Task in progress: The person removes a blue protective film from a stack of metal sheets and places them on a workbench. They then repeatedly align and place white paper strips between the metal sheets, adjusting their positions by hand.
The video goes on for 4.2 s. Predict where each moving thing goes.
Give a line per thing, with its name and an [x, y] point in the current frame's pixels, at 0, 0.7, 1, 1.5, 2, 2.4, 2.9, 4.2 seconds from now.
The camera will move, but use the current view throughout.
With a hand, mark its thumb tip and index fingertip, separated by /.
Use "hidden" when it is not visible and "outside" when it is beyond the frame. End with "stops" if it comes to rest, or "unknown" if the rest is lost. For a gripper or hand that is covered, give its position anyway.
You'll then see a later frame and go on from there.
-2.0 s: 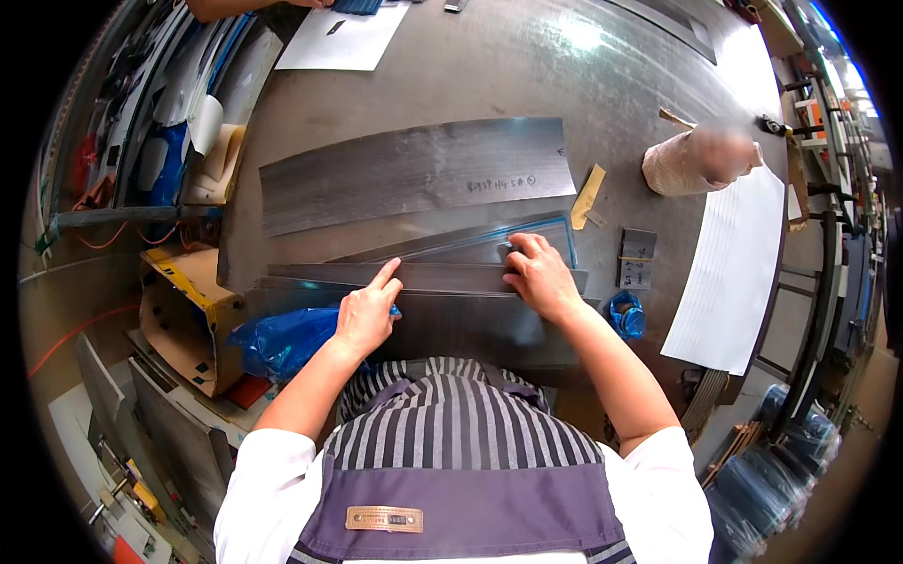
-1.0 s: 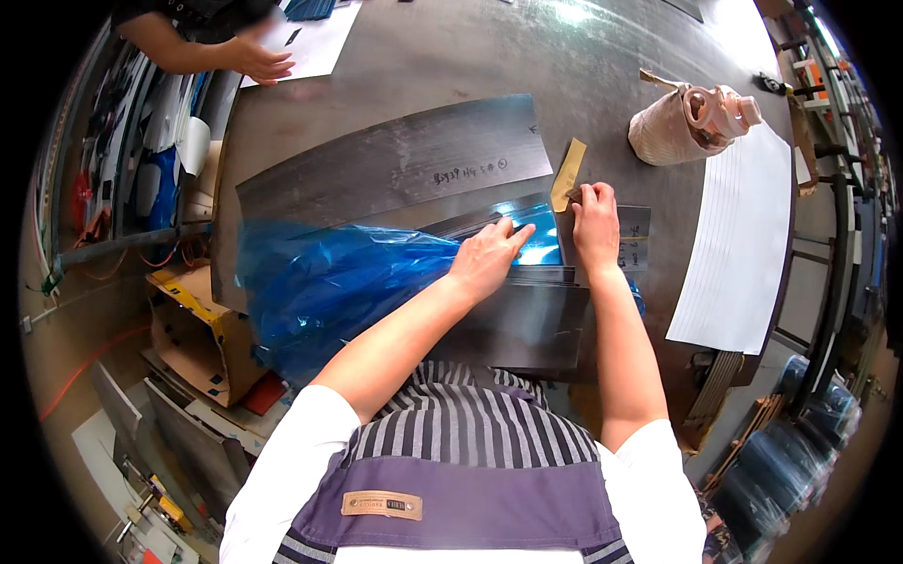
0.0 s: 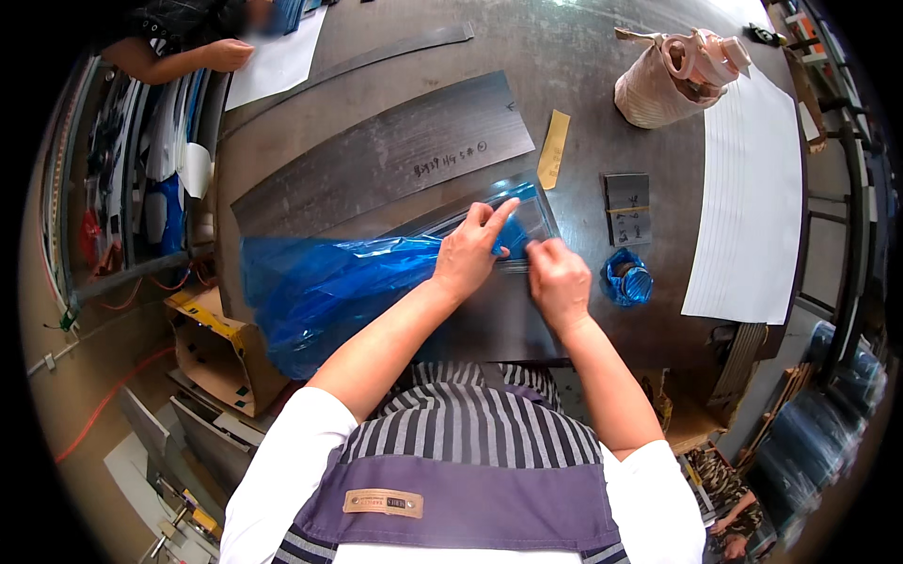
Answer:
left hand: [502, 253]/[510, 214] [483, 252]/[492, 215] [501, 279]/[518, 252] [511, 261]/[507, 256] [505, 262]/[501, 256] [462, 219]/[466, 216] [489, 266]/[493, 227] [446, 218]/[439, 209]
right hand: [536, 260]/[532, 249] [560, 237]/[559, 228] [564, 232]/[563, 228] [554, 229]/[553, 224] [523, 279]/[521, 275] [555, 273]/[555, 268] [551, 226]/[547, 215] [550, 260]/[548, 253]

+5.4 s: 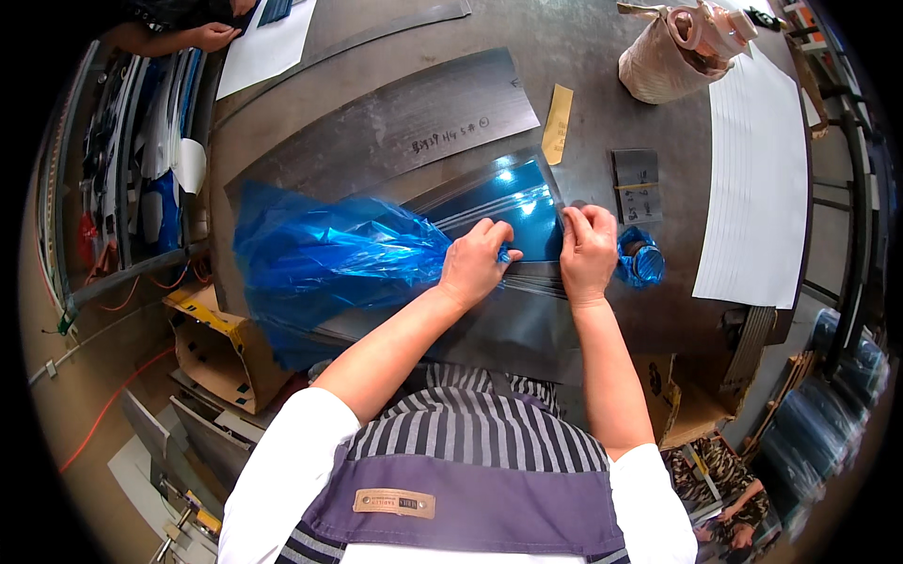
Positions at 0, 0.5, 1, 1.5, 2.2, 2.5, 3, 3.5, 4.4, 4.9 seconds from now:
blue protective film: [336, 265] [337, 262] [333, 272] [303, 296] [134, 436] [141, 463] [173, 454] [177, 387] [197, 377] hidden
stack of wide dark metal sheets: [487, 327] [487, 327] [487, 327] [487, 327] [487, 327] [487, 327] [487, 327] [487, 327] [350, 337] [343, 325]
left hand: [515, 253]/[508, 241] [507, 252]/[512, 236] [481, 223]/[461, 219] [401, 208]/[394, 207] unknown
right hand: [567, 223]/[566, 210] [552, 252]/[550, 244] [565, 235]/[565, 225] [484, 296]/[485, 238] [498, 282]/[494, 227] [317, 381]/[252, 315] [194, 383]/[182, 359] [260, 364]/[254, 346] [586, 293]/[613, 283] [558, 287]/[586, 276]

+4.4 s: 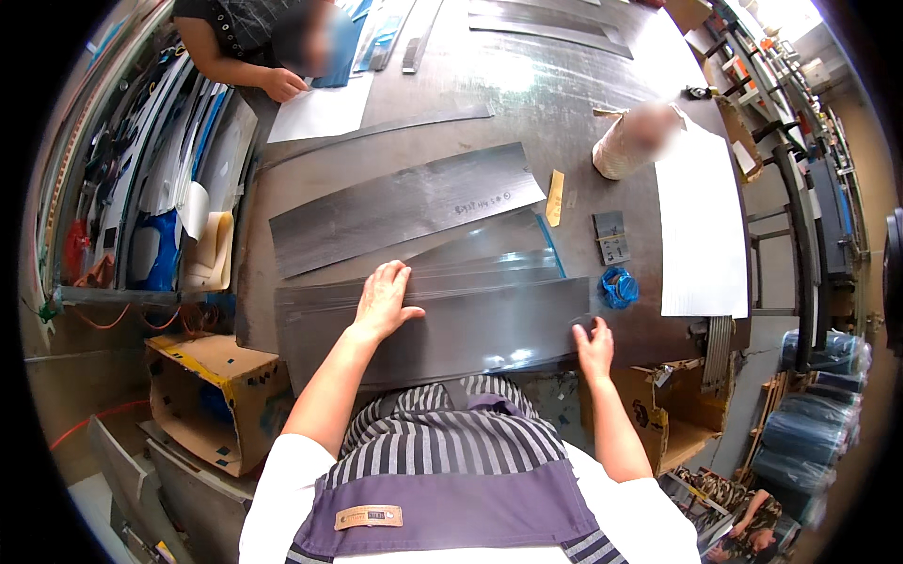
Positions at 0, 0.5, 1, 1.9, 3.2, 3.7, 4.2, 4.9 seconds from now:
stack of wide dark metal sheets: [437, 329] [438, 325] [447, 329] [442, 331] [457, 312] stops
left hand: [417, 311]/[407, 270] [418, 319]/[407, 282] [423, 346]/[415, 324] [427, 336]/[423, 316] [431, 336]/[434, 308] [428, 330]/[436, 296] stops
right hand: [579, 327]/[598, 318] [558, 321]/[577, 313] [569, 264]/[568, 252] [501, 288]/[492, 280] [516, 270]/[509, 262] [549, 259]/[549, 238] [552, 260]/[560, 246] [546, 266]/[552, 248]

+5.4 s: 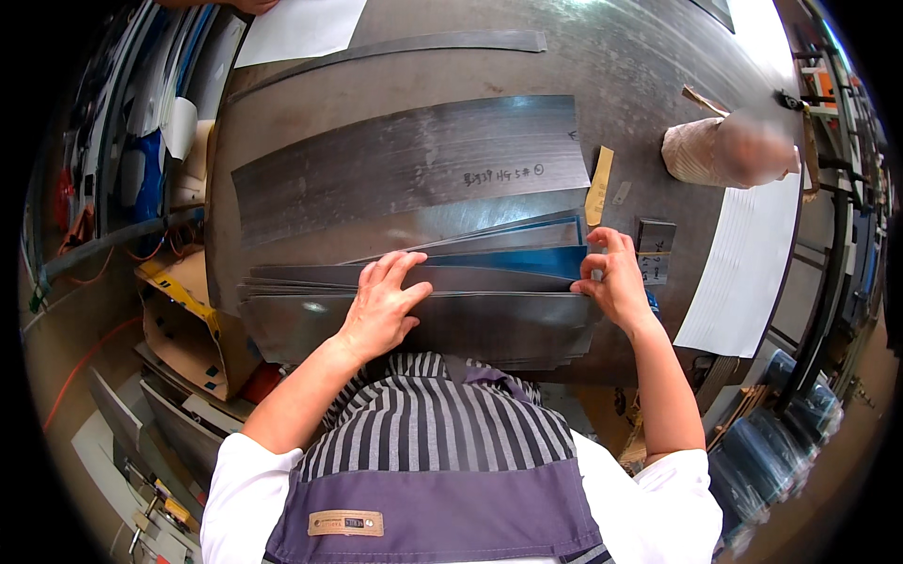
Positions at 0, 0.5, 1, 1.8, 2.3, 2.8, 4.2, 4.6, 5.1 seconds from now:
stack of wide dark metal sheets: [437, 317] [407, 337] [400, 337] [366, 511] [354, 545] [287, 539] [241, 503] [220, 488] [218, 499]
left hand: [412, 322]/[427, 290] [392, 342]/[403, 308] [334, 344]/[338, 315] [361, 529]/[350, 513] [384, 555]/[375, 546] [289, 559]/[277, 546] [261, 512]/[245, 509] [239, 498]/[225, 494] [240, 517]/[234, 515]
right hand: [573, 286]/[588, 277] [560, 353]/[557, 341] [573, 321]/[554, 289] [354, 391]/[344, 344] [301, 505]/[291, 482] [285, 494]/[275, 473] [232, 478]/[230, 466] [199, 455]/[191, 437] [198, 456]/[189, 448]

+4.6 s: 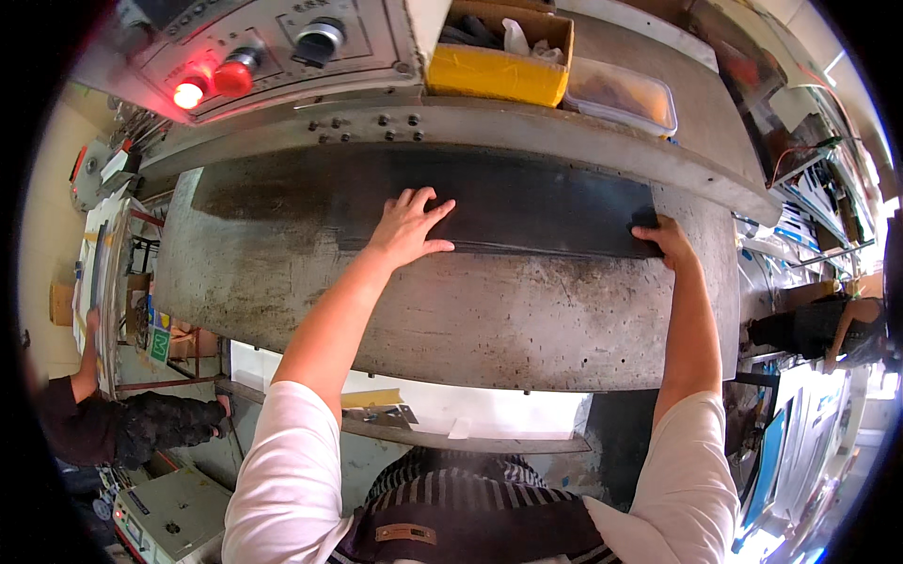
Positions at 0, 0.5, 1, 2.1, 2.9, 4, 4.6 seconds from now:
stack of wide dark metal sheets: [494, 209] [521, 203] stops
single wide dark metal sheet: hidden [513, 236] [500, 328] hidden hidden hidden [509, 321]
bundle of narrow tapered grey strips: [803, 422] [803, 422] [803, 422] [803, 422] [803, 422] [811, 397] [629, 540]
left hand: [447, 248]/[450, 204] [437, 259]/[447, 241] [426, 319]/[417, 283] [693, 490]/[702, 488] [766, 452]/[771, 450] [773, 470]/[774, 460] [615, 549]/[632, 544]
right hand: [633, 232]/[639, 219] [664, 255]/[675, 239] [626, 337]/[640, 318] [641, 510]/[645, 506] [759, 482]/[765, 476] [800, 454]/[806, 439] [696, 515]/[695, 502]

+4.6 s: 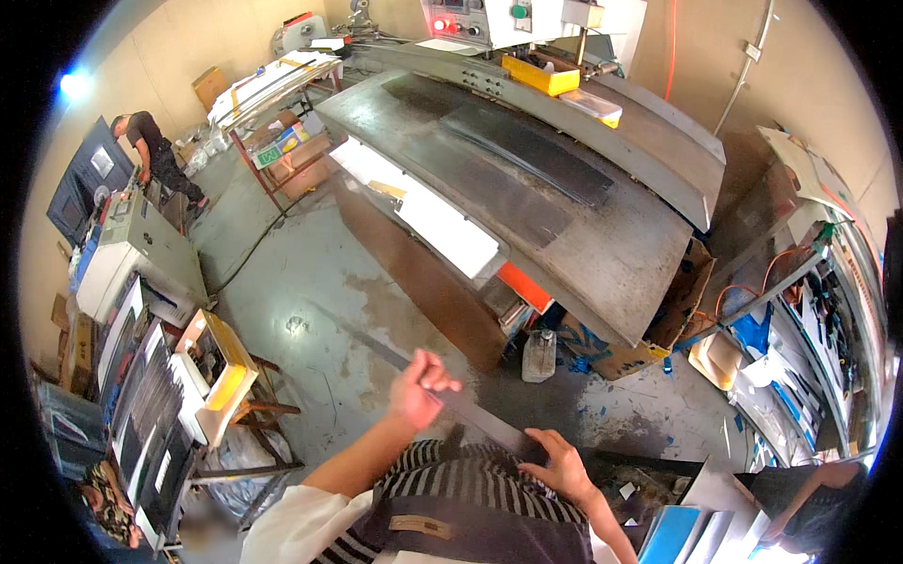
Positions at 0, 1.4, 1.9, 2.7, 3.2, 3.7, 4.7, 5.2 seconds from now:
bundle of narrow tapered grey strips: [437, 392] [499, 173] [496, 179] [507, 172] [507, 162] stops
tapered strip with white paper backing: hidden hidden hidden hidden [514, 151] [475, 193] [476, 207] [478, 207]
left hand: [420, 351]/[437, 364] [473, 152]/[489, 145] [487, 141]/[503, 133] [473, 155]/[479, 150] [477, 177]/[485, 171] [432, 160]/[441, 166] [442, 183]/[437, 182] [441, 183]/[440, 175]
right hand: [523, 466]/[530, 430] [564, 205]/[567, 188] [571, 187]/[572, 173] [562, 211]/[568, 201] [551, 189]/[549, 186] [545, 251]/[541, 251] [551, 263]/[557, 268] [553, 262]/[557, 268]

